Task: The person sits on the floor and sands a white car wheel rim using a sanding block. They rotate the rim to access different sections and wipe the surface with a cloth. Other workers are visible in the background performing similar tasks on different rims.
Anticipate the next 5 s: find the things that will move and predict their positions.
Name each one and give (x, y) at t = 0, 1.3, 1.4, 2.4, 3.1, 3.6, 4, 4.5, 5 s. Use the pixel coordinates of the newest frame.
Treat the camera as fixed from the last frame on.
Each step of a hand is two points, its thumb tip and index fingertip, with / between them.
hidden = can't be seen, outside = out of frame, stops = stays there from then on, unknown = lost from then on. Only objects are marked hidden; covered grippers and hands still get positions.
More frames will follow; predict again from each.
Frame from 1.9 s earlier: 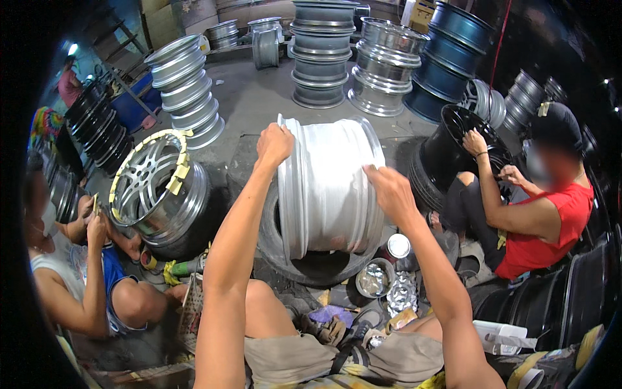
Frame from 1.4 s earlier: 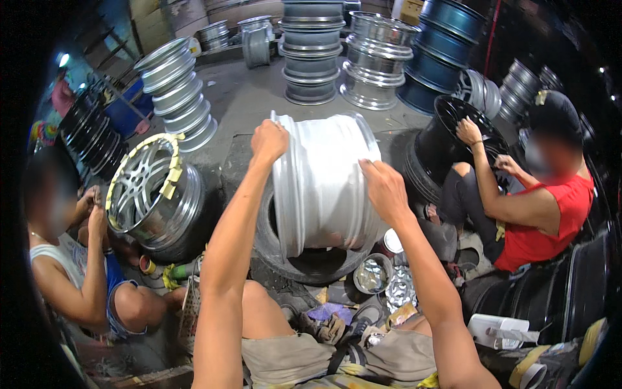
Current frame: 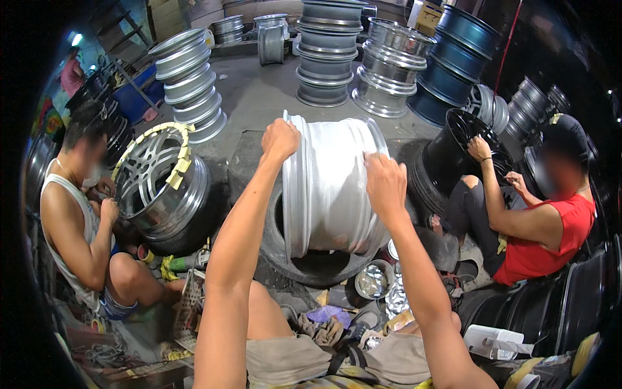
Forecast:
small brown sanding block: (367, 156) (371, 145) (371, 159) (372, 157) (370, 161) (367, 140) (373, 168) (375, 200) (375, 195)
right hand: (369, 171)/(368, 160) (377, 161)/(372, 151) (376, 167)/(371, 156) (378, 172)/(373, 160) (372, 175)/(367, 161) (378, 154)/(373, 143) (376, 185)/(373, 166) (372, 214)/(371, 196) (371, 194)/(377, 184)

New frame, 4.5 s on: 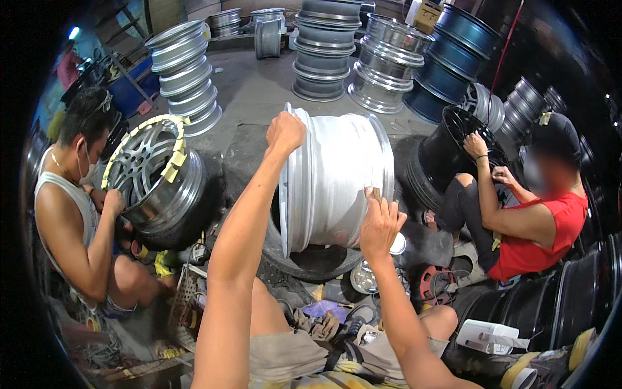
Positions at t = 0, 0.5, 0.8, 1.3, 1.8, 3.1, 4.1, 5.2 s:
small brown sanding block: (374, 194) (375, 189) (379, 186) (374, 186) (375, 193) (382, 181) (379, 168) hidden
left hand: (295, 116)/(289, 124) (291, 116)/(284, 123) (291, 116)/(285, 123) (293, 114)/(287, 123) (293, 116)/(287, 124) (299, 115)/(292, 122) (296, 114)/(290, 122) (330, 152)/(329, 144)
right hand: (371, 207)/(371, 190) (371, 187)/(377, 178) (375, 185)/(383, 181) (367, 178)/(373, 176) (367, 188)/(372, 189) (375, 177)/(380, 180) (374, 163)/(379, 167) (338, 307)/(338, 298)

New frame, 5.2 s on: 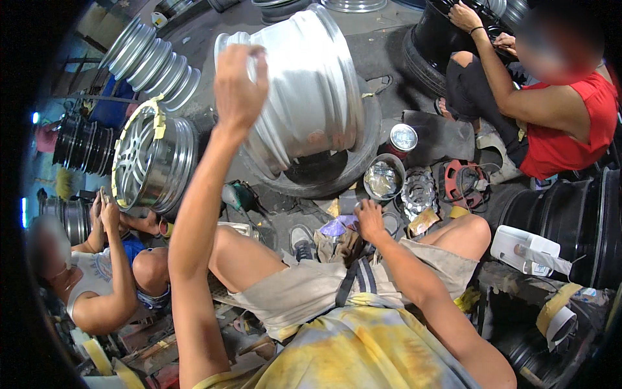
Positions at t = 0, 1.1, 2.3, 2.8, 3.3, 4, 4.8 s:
beige wiping cloth: (335, 247) (335, 247) (311, 217) (270, 131) (276, 33) (325, 115) (319, 240)
purple sandpaper pad: (350, 205) (353, 219) (332, 208) (344, 201) (353, 206) (353, 207) (373, 190)
left hand: (262, 57)/(259, 50) (331, 225)/(322, 222) (300, 203)/(303, 206) (246, 122)/(261, 109) (314, 14)/(311, 14) (332, 154)/(344, 140) (353, 179)/(340, 180)
right hand: (359, 221)/(357, 211) (350, 232)/(347, 227) (331, 222)/(327, 212) (347, 206)/(349, 195) (358, 211)/(364, 203) (357, 216)/(357, 205) (369, 196)/(376, 187)

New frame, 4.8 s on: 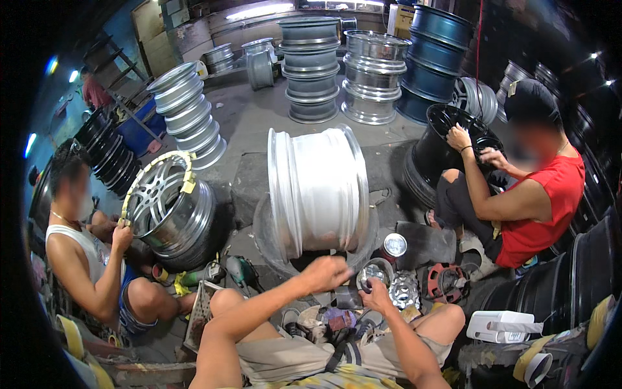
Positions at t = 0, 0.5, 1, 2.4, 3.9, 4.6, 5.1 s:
purple sandpaper pad: (363, 286) (375, 266) (354, 185) (354, 172) (353, 166) (351, 174) (356, 168)
left hand: (350, 273)/(339, 273) (347, 244)/(345, 214) (273, 131)/(264, 131) (276, 142)/(273, 152) (276, 140)/(272, 150) (274, 142)/(272, 152) (280, 141)/(276, 151)
right hand: (359, 291)/(366, 284) (370, 274)/(378, 270) (349, 198)/(351, 186) (349, 185)/(349, 171) (347, 180)/(350, 169) (346, 186)/(347, 173) (357, 185)/(352, 170)

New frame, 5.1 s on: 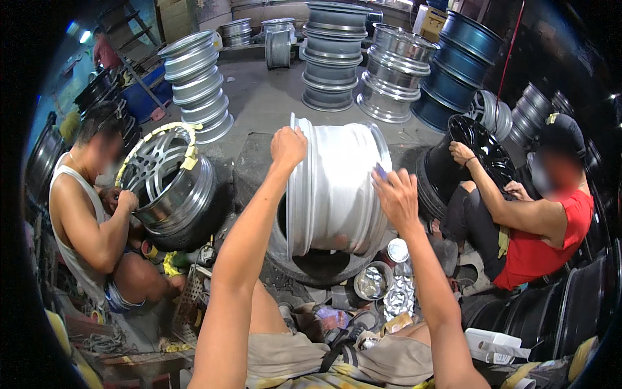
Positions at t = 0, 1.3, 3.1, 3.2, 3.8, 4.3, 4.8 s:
purple sandpaper pad: (380, 171) (377, 178) (375, 160) (378, 169) (369, 141) (374, 173) (375, 150)
right hand: (378, 189)/(376, 173) (372, 196)/(372, 179) (370, 178)/(371, 163) (373, 184)/(373, 168) (365, 160)/(367, 152) (364, 175)/(369, 168) (367, 163)/(368, 154)

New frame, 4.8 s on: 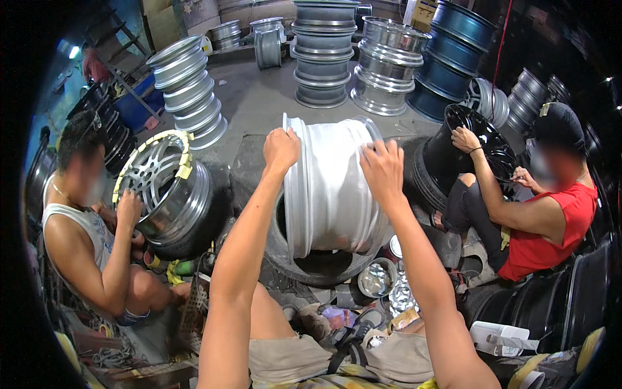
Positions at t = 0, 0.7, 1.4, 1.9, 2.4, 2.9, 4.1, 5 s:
purple sandpaper pad: (370, 147) (363, 146) (388, 262) (383, 269) (388, 265) (382, 270) (379, 170) (378, 152)
left hand: (290, 130)/(285, 140) (288, 129)/(281, 138) (282, 129)/(274, 128) (333, 170)/(357, 152) (335, 238)/(346, 223) (374, 260)/(368, 259) (285, 133)/(274, 136) (291, 134)/(286, 146)
right hand: (363, 161)/(364, 151) (360, 159)/(361, 150) (388, 258)/(389, 258) (380, 272)/(386, 268) (388, 267)/(387, 258) (379, 274)/(380, 267) (374, 169)/(380, 168) (375, 159)/(382, 160)

